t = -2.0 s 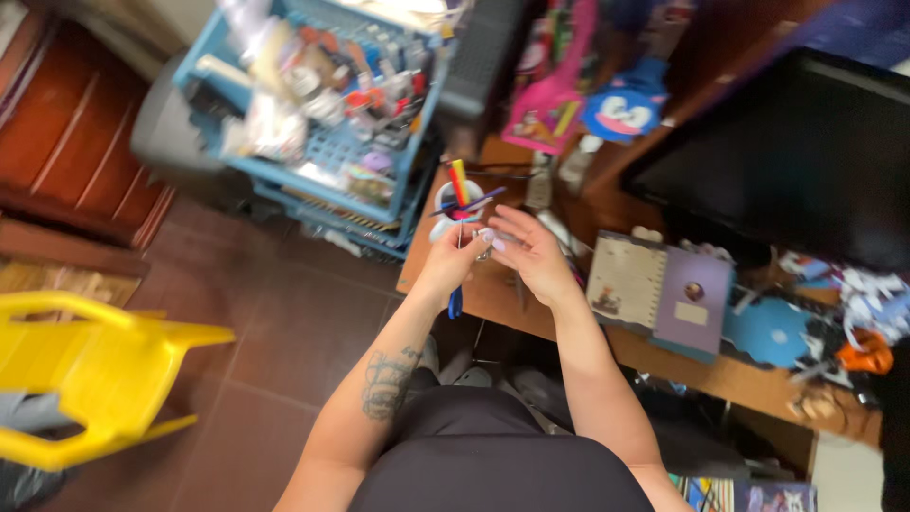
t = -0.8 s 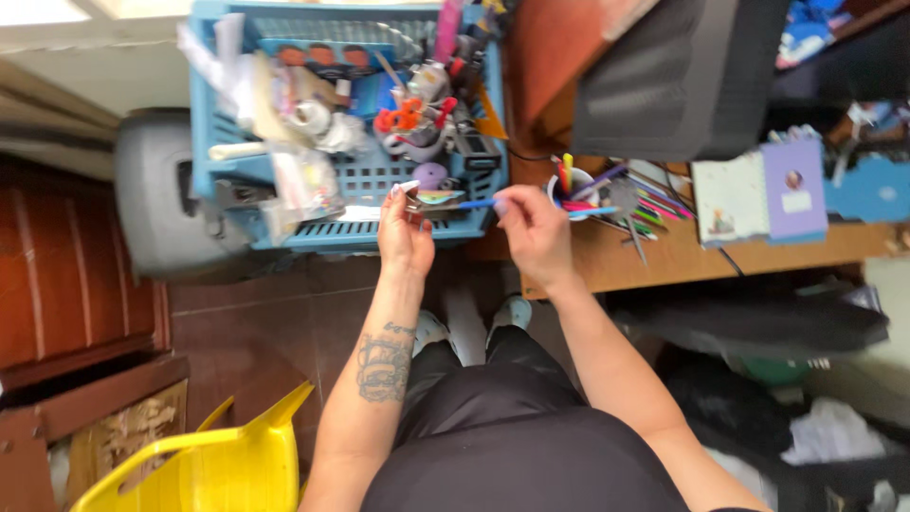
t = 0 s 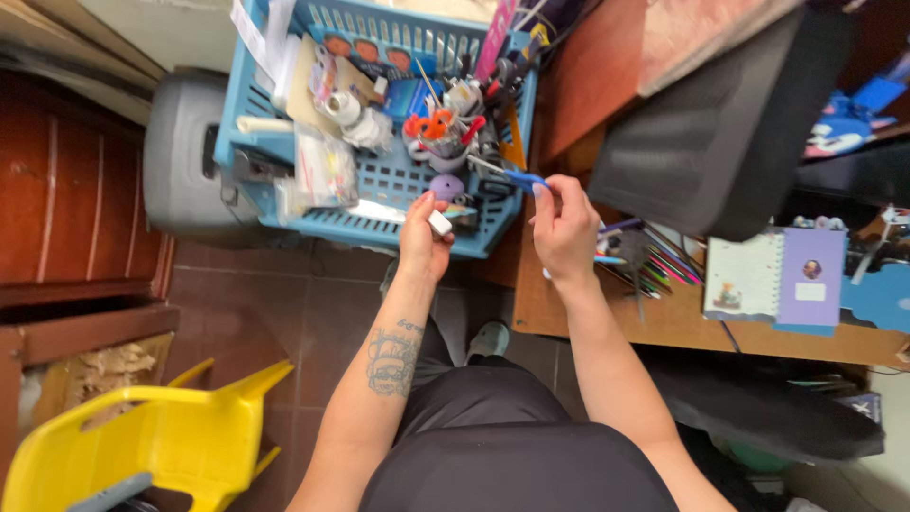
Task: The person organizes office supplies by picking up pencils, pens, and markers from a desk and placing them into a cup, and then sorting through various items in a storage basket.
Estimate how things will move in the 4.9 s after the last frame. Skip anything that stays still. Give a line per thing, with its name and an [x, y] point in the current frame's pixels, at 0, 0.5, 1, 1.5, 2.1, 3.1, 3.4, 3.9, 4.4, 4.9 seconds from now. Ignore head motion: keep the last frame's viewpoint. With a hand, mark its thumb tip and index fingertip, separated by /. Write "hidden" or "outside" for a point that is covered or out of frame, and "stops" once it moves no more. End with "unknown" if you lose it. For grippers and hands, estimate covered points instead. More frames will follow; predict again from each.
blue-handled scissors: [512, 175] [478, 127] [456, 132] hidden hidden hidden hidden hidden hidden hidden
small white and metal items: [439, 223] [422, 216] [406, 209] [391, 203] [392, 221] hidden hidden [391, 159] stops
mug with white interior and handle: [604, 249] [604, 249] [604, 249] [604, 249] [604, 249] [604, 249] [604, 249] [604, 249] [571, 206] [595, 214]
left hand: [428, 197]/[429, 192] [447, 183]/[437, 156] [445, 176]/[444, 161] [386, 182]/[381, 175] [387, 199]/[385, 198] [376, 194]/[366, 186] [390, 195]/[381, 182] [524, 252]/[513, 177] [567, 240]/[571, 186] [585, 227]/[602, 198]
right hand: [539, 184]/[544, 188] [480, 116]/[493, 121] [472, 152]/[475, 151] [450, 132]/[452, 126] [389, 225]/[391, 202] [393, 231]/[406, 202] [410, 221]/[424, 195] [542, 266]/[552, 262] [572, 218]/[594, 190] [598, 226]/[607, 209]

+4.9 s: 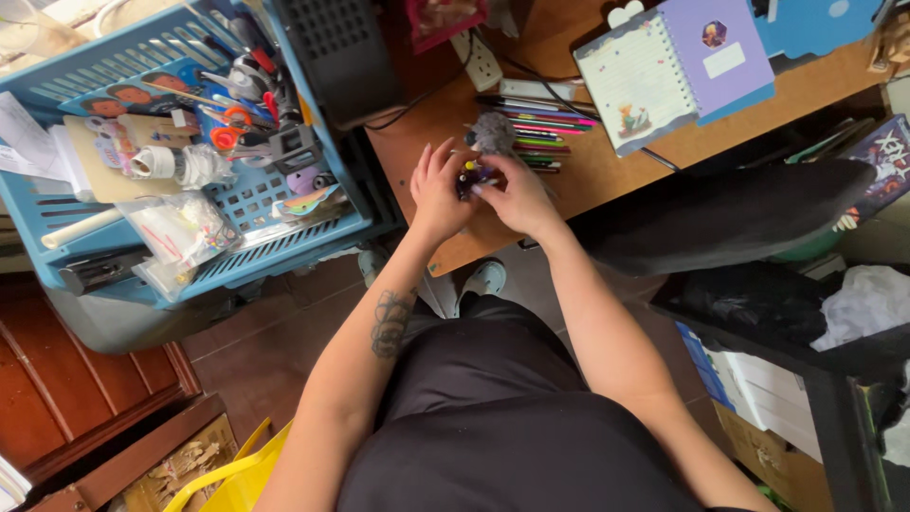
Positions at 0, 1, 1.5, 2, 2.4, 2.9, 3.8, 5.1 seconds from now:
pen with fluffy gray sheep topper: [492, 134] [496, 117] [549, 88] [722, 106] [722, 146] [750, 144] [752, 143] [479, 162]
left hand: [474, 194]/[471, 157] [484, 188]/[479, 171] [501, 194]/[479, 143] [580, 199]/[581, 189] [545, 191]/[539, 160] [575, 199]/[572, 190] [586, 178]/[588, 168] [452, 164]/[447, 139]
right hand: [482, 189]/[483, 164] [505, 151]/[515, 105] [546, 127]/[551, 112] [663, 133]/[666, 126] [654, 171]/[672, 167] [681, 164]/[691, 159] [674, 154]/[682, 151] [487, 166]/[486, 157]

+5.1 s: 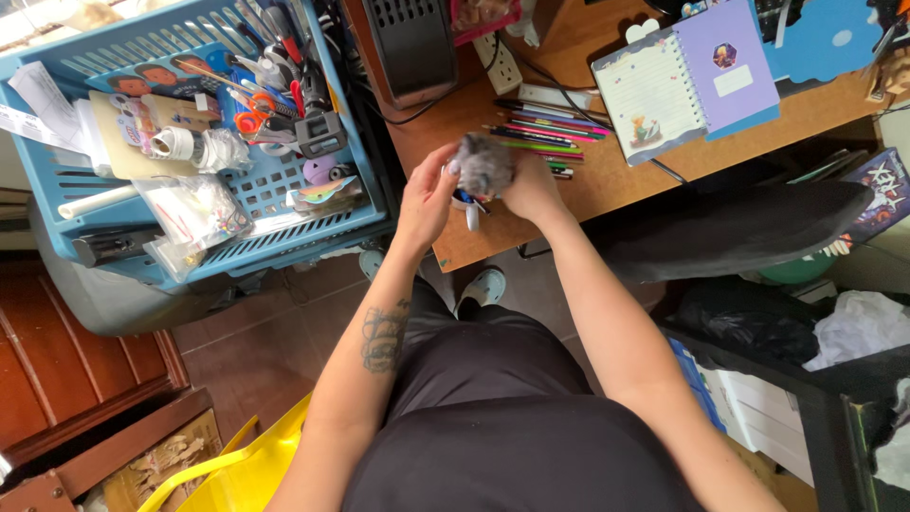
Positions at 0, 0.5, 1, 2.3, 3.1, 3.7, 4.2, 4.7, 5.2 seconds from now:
pen with fluffy gray sheep topper: [482, 165] [435, 140] [445, 143] [442, 151] [443, 149] [446, 150] [443, 145] [450, 154] [461, 139]
few green pencils and pens: [562, 168] [562, 168] [562, 168] [517, 139] [559, 100] [530, 160] [508, 188] [507, 194] [516, 189]
left hand: [456, 167]/[454, 143] [423, 141]/[426, 136] [438, 144]/[440, 144] [437, 161]/[402, 146] [449, 172]/[406, 156] [456, 178]/[433, 156] [458, 179]/[440, 165] [464, 182]/[450, 166] [473, 193]/[445, 166]
right hand: [491, 173]/[491, 164] [524, 174]/[517, 160] [535, 176]/[545, 139] [542, 147]/[526, 125] [545, 99]/[540, 96] [512, 168]/[508, 164] [503, 195]/[495, 176] [493, 204]/[490, 170] [553, 183]/[554, 150]

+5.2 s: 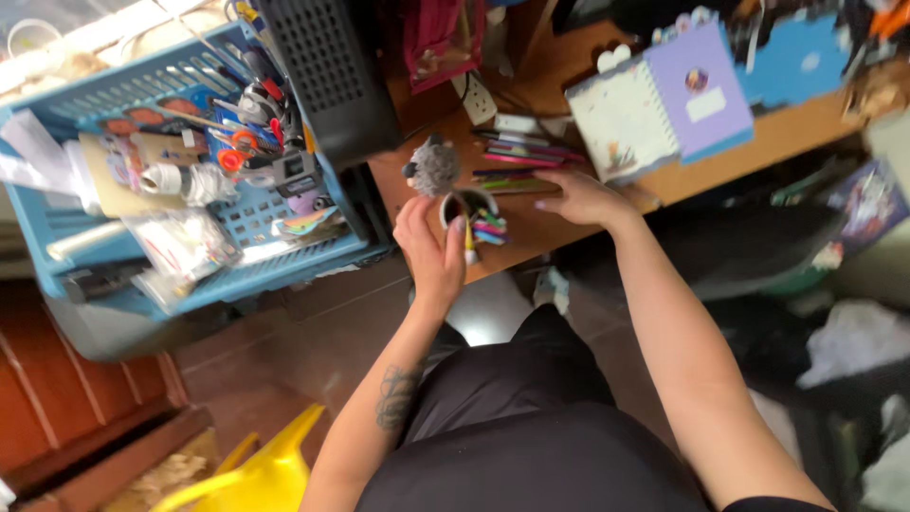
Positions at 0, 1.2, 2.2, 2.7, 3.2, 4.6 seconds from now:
bunch of colored pencils: [523, 159] [576, 149] [558, 165] [601, 128] [636, 119] [542, 165]
left hand: [463, 223]/[434, 198] [565, 182]/[552, 182] [568, 178]/[568, 175] [558, 181]/[566, 176] [560, 161]/[582, 139] [578, 158]/[543, 133]
right hand: [538, 206]/[537, 172] [572, 184]/[559, 148] [572, 174]/[568, 163] [579, 157]/[568, 143] [604, 156]/[594, 141] [526, 184]/[514, 181]

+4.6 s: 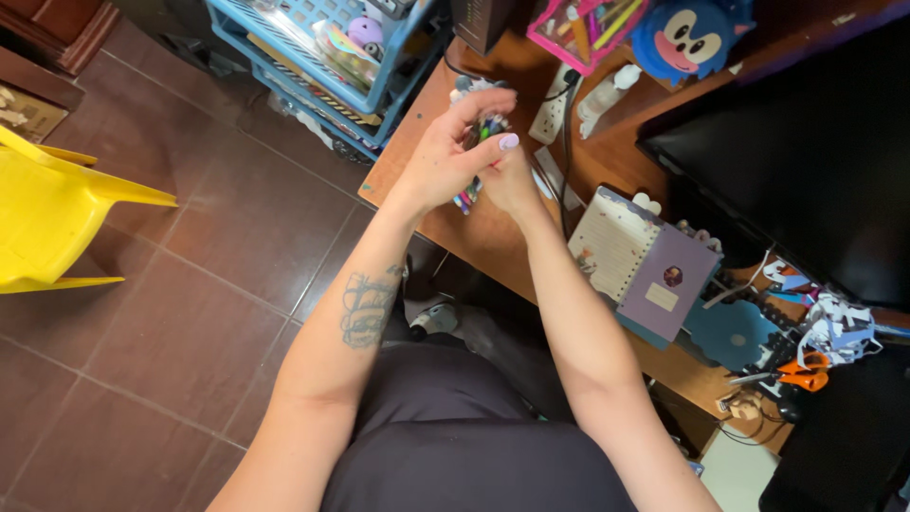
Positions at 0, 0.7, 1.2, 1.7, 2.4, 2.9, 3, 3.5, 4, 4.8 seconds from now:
pen with fluffy gray sheep topper: [476, 97] [476, 97] [476, 97] [484, 128] [519, 118] stops
bunch of colored pencils: [488, 134] [477, 180] [460, 184] [480, 169] [495, 169] stops
gray marker with black cap: [530, 158] [530, 158] [530, 158] [530, 158] [530, 158] [542, 157] [543, 161] [535, 180] [576, 148] [660, 160]
slim translucent plastic case: [556, 178] [556, 178] [556, 178] [556, 178] [556, 178] [556, 178] [556, 178] [596, 181] [592, 149] [608, 182]
left hand: [508, 144]/[508, 100] [483, 144]/[495, 134] [401, 133]/[410, 125] [457, 138]/[469, 139] [542, 185]/[545, 155] [542, 238]/[551, 209] [541, 238]/[548, 209] [539, 243]/[542, 220] [535, 241]/[538, 215] [547, 219]/[551, 201]
right hand: [472, 158]/[467, 145] [473, 187]/[469, 160] [452, 222]/[491, 149] [459, 180]/[476, 150] [509, 198]/[528, 169] [542, 188]/[559, 151] [546, 190]/[553, 156] [542, 201]/[536, 181] [557, 179]/[567, 165] [601, 178]/[607, 166]

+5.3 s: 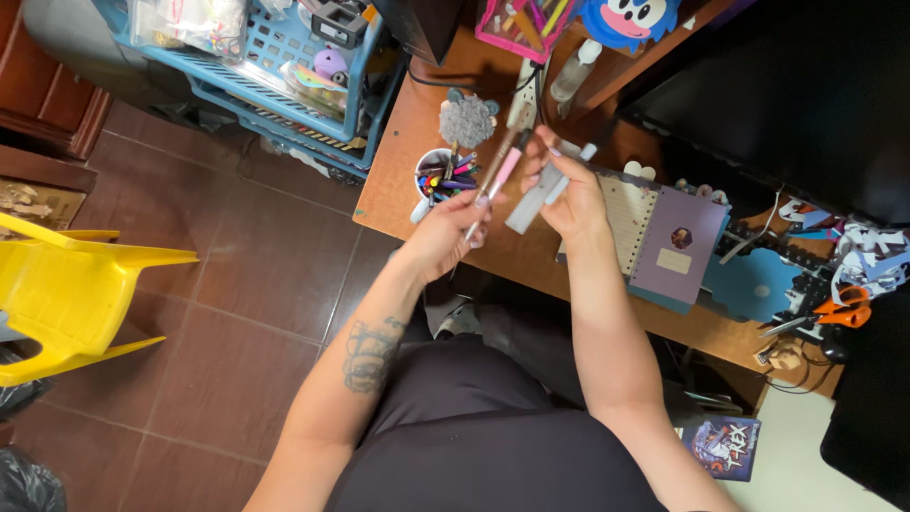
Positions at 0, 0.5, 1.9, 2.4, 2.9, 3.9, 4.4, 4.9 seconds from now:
gray marker with black cap: [583, 156] [564, 143] [577, 143] [551, 149] [546, 148] [514, 150] [526, 160] [466, 185]
slim translucent plastic case: [535, 198] [526, 189] [538, 184] [526, 199] [515, 200] [514, 199] [520, 205] hidden
pink and white pen: [496, 182] [483, 180] [491, 142] hidden hidden hidden hidden hidden
brown pencil: [492, 171] [454, 147] [445, 123] [468, 124] [485, 150] hidden hidden hidden
left hand: [484, 202]/[502, 198] [449, 187]/[466, 181] [430, 165]/[431, 143] [420, 162]/[415, 159] [436, 176]/[434, 175] [471, 183]/[476, 155] [446, 192]/[439, 178] [475, 172]/[477, 146]
right hand: [553, 150]/[541, 128] [521, 144]/[524, 120] [541, 134]/[550, 122] [517, 151]/[520, 136] [513, 148]/[515, 133] [485, 174]/[482, 149] [492, 170]/[494, 156] [463, 204]/[468, 171]

